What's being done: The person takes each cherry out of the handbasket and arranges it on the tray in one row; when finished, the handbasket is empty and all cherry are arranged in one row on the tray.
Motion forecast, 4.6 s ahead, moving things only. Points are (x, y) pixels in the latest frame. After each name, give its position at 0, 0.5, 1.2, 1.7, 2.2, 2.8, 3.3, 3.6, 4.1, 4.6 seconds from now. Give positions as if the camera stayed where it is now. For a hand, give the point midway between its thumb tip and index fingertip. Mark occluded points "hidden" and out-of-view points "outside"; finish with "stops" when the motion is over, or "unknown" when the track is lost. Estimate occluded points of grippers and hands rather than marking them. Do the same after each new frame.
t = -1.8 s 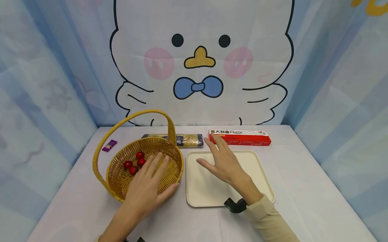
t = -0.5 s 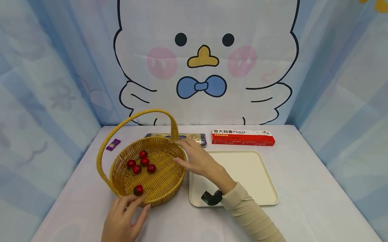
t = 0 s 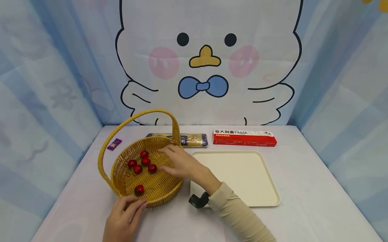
red cherry: (139, 190) (139, 190) (139, 190) (141, 188) (144, 182) (156, 170) (173, 161) (183, 154) (197, 151) (197, 156)
right hand: (161, 159) (149, 169) (140, 187) (142, 190) (143, 183) (155, 172) (169, 164) (183, 156) (196, 152) (197, 157)

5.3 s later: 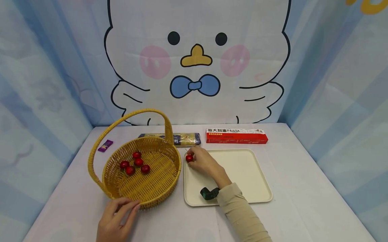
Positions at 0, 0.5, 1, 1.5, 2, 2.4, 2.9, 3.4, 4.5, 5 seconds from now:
red cherry: (145, 169) (145, 169) (145, 169) (145, 169) (145, 169) (145, 169) (145, 169) (147, 172) (159, 160) (175, 156)
right hand: (189, 159) (189, 156) (187, 150) (179, 149) (160, 155) (149, 164) (143, 170) (145, 175) (157, 162) (173, 158)

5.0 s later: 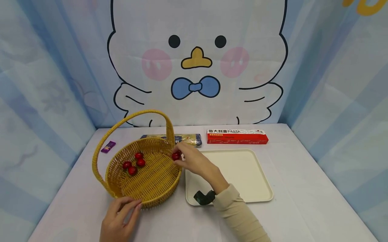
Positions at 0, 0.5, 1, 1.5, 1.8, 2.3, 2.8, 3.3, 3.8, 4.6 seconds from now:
red cherry: (176, 155) (189, 153) (198, 153) (200, 157) stops
right hand: (175, 158) (188, 154) (198, 154) (199, 157) (199, 157) (200, 153) (191, 148) (170, 144) (152, 146) (140, 164)

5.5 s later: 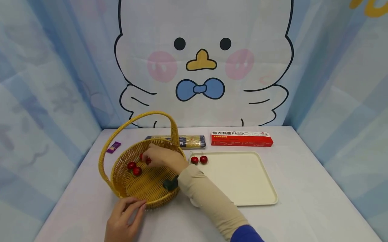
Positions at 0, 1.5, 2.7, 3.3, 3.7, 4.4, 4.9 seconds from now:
red cherry: (148, 161) (195, 154) (212, 157) stops
right hand: (148, 164) (193, 156) (212, 156) (213, 154) (211, 150) (191, 143) (168, 143)

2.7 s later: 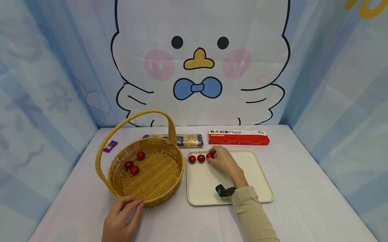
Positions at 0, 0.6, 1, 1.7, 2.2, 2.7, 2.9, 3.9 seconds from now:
right hand: (209, 155) (210, 153) (208, 148) (189, 142) (165, 142) (148, 145) (145, 148) (143, 159)

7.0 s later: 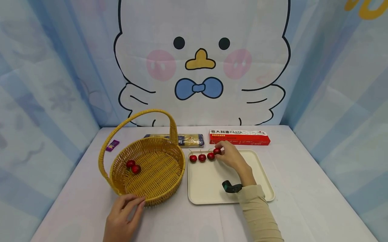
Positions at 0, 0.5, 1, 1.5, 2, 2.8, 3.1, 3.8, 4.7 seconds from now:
right hand: (216, 151) (220, 154) (220, 153) (214, 147) (197, 143) (160, 143) (149, 147) (135, 166) (139, 166)

